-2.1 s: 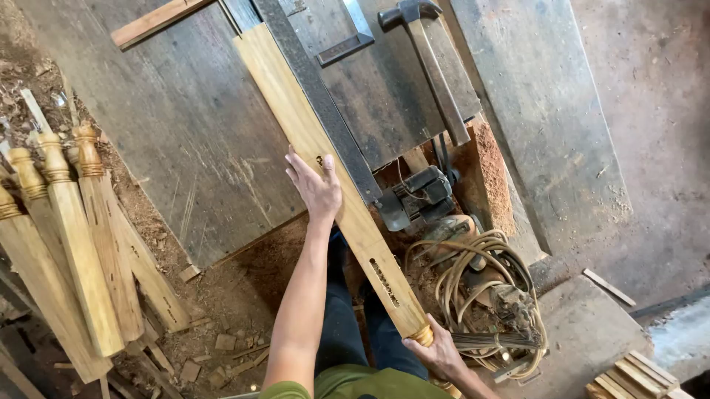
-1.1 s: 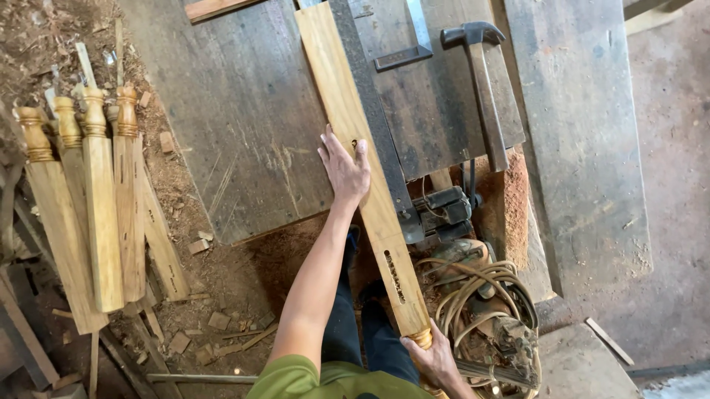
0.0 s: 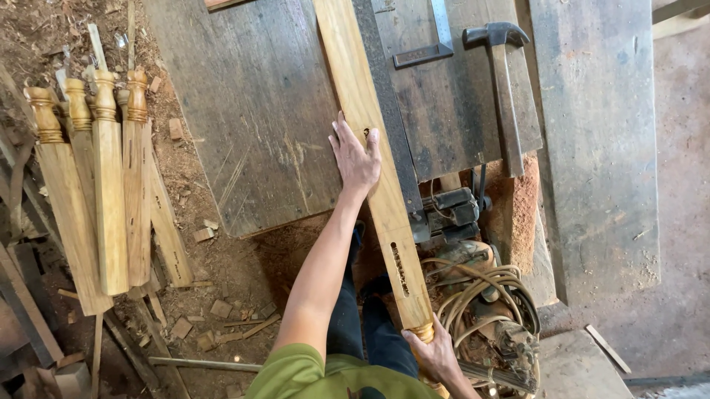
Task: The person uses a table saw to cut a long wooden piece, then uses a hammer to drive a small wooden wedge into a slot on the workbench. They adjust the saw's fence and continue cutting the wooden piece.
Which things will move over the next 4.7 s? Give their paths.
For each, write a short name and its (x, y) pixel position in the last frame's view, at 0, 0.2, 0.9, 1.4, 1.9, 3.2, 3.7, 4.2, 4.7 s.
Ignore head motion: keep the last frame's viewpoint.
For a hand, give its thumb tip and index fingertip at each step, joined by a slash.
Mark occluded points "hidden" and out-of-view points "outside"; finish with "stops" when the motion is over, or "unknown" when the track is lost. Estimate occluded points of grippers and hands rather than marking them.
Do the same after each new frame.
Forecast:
long wooden post with turned end: (385, 199) (384, 199) (384, 195) (384, 194) (384, 192) (381, 188) stops

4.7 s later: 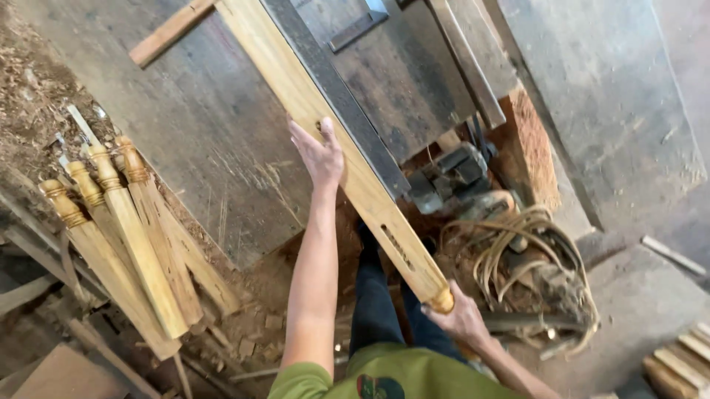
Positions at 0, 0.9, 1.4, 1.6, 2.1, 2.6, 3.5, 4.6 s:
long wooden post with turned end: (358, 181) (356, 177) (355, 177) (355, 176) (353, 175) (352, 173) (350, 170) (348, 167)
left hand: (325, 123)/(289, 123) (326, 122)/(286, 114) (324, 121)/(289, 122) (325, 121)/(288, 121) (325, 119)/(285, 113) (323, 118)/(286, 117) (319, 111)/(281, 106) (317, 110)/(279, 107)

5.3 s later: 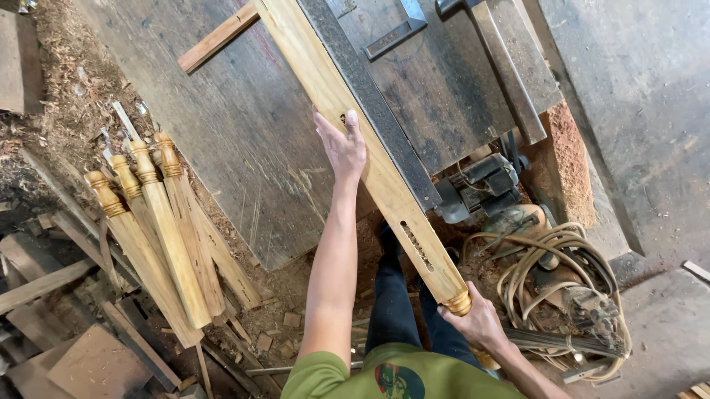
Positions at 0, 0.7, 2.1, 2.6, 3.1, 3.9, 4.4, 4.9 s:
long wooden post with turned end: (377, 173) (382, 175) (439, 281) (442, 315) (448, 286) (434, 277) (437, 283) (396, 284)
left hand: (350, 117)/(314, 115) (350, 114)/(314, 108) (421, 245)/(383, 237) (443, 290)/(401, 285) (441, 290)/(411, 285) (388, 250)/(339, 225) (414, 284)/(399, 266) (379, 274)/(392, 277)

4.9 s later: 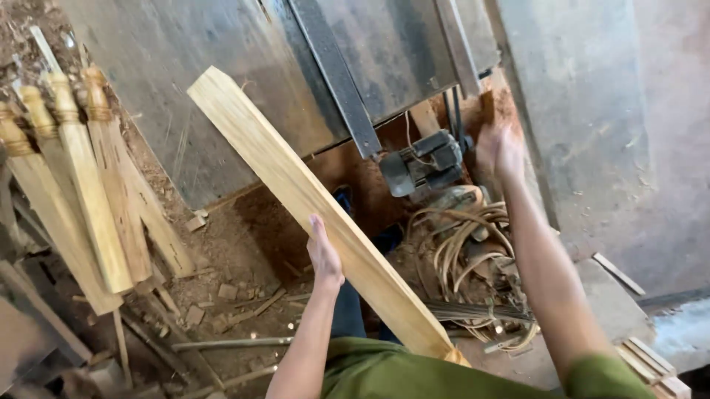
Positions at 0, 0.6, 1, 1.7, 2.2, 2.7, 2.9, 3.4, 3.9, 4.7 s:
long wooden post with turned end: (331, 227) (343, 225) (366, 248) (371, 242) (350, 229) (358, 225) (359, 227) (351, 232) (363, 221) (351, 239)
left hand: (313, 211)/(329, 223) (328, 214)/(324, 228) (372, 285)/(329, 263) (265, 240)/(275, 206) (249, 216)/(263, 195) (197, 195)/(226, 201) (177, 182)/(242, 176) (178, 206)/(221, 180) (216, 191)/(247, 185) (210, 191)/(225, 178)
right hand: (496, 132)/(490, 130) (426, 159)/(419, 178) (411, 303)/(419, 309) (402, 294)/(439, 246) (384, 292)/(414, 233) (435, 272)/(442, 238) (431, 277)/(433, 235) (402, 293)/(425, 226) (414, 276)/(429, 216) (386, 301)/(409, 250)

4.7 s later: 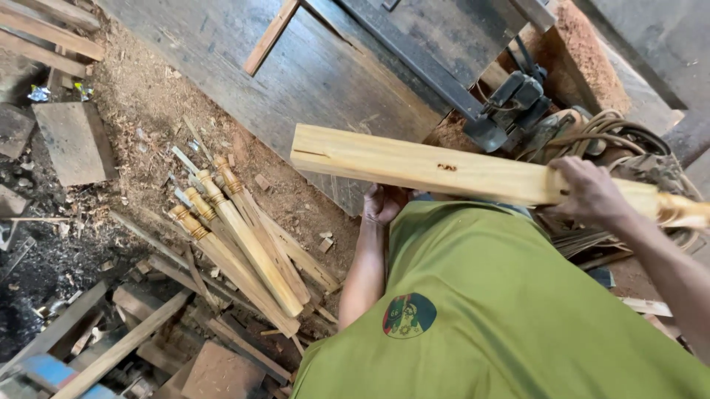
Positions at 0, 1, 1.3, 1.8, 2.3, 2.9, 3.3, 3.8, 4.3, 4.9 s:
long wooden post with turned end: (494, 180) (478, 192) (460, 170) (455, 151) (451, 138) stops
left hand: (379, 186)/(384, 174) (421, 160)/(404, 144) (448, 159)/(427, 151) (455, 145)/(426, 142) (452, 143)/(422, 130) (401, 172)/(387, 165) (328, 129)/(311, 134) (320, 129)/(301, 134) (286, 98)/(271, 100) (284, 95)/(274, 100)
right hand: (547, 213)/(550, 167) (507, 234)/(523, 204) (466, 211)/(481, 179) (458, 188)/(477, 169) (456, 172)/(472, 151) outside outside (415, 26)/(427, 5) (399, 5)/(397, 1) outside

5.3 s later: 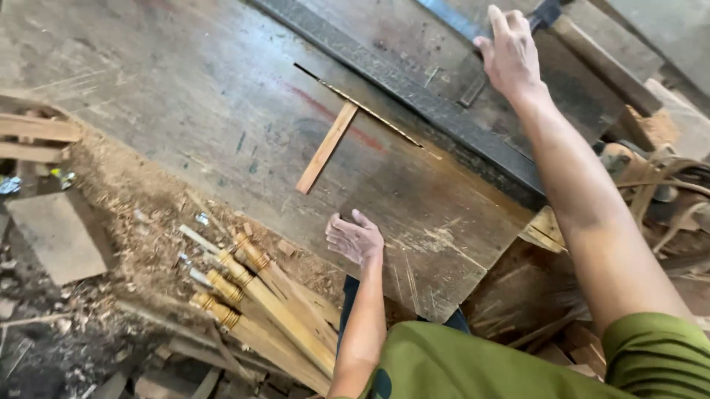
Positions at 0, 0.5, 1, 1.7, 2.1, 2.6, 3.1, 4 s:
metal try square: (455, 20) (515, 67) (345, 234) (303, 237) (311, 216) (325, 214) (332, 260) (497, 97)
claw hammer with wooden handle: (593, 55) (593, 55) hidden hidden hidden hidden hidden (576, 51)
left hand: (352, 212)/(338, 217) (352, 214)/(339, 218) (305, 164)/(302, 146) (309, 164)/(311, 150) (309, 164)/(311, 150) (310, 163)/(311, 148) (311, 163)/(311, 145) (324, 157)/(315, 144)
right hand: (476, 44)/(489, 15) (487, 25)/(478, 53) (337, 212)/(336, 200) (302, 195)/(308, 196) (310, 172)/(319, 171) (319, 168)/(322, 172) (324, 209)/(324, 220) (592, 82)/(626, 78)

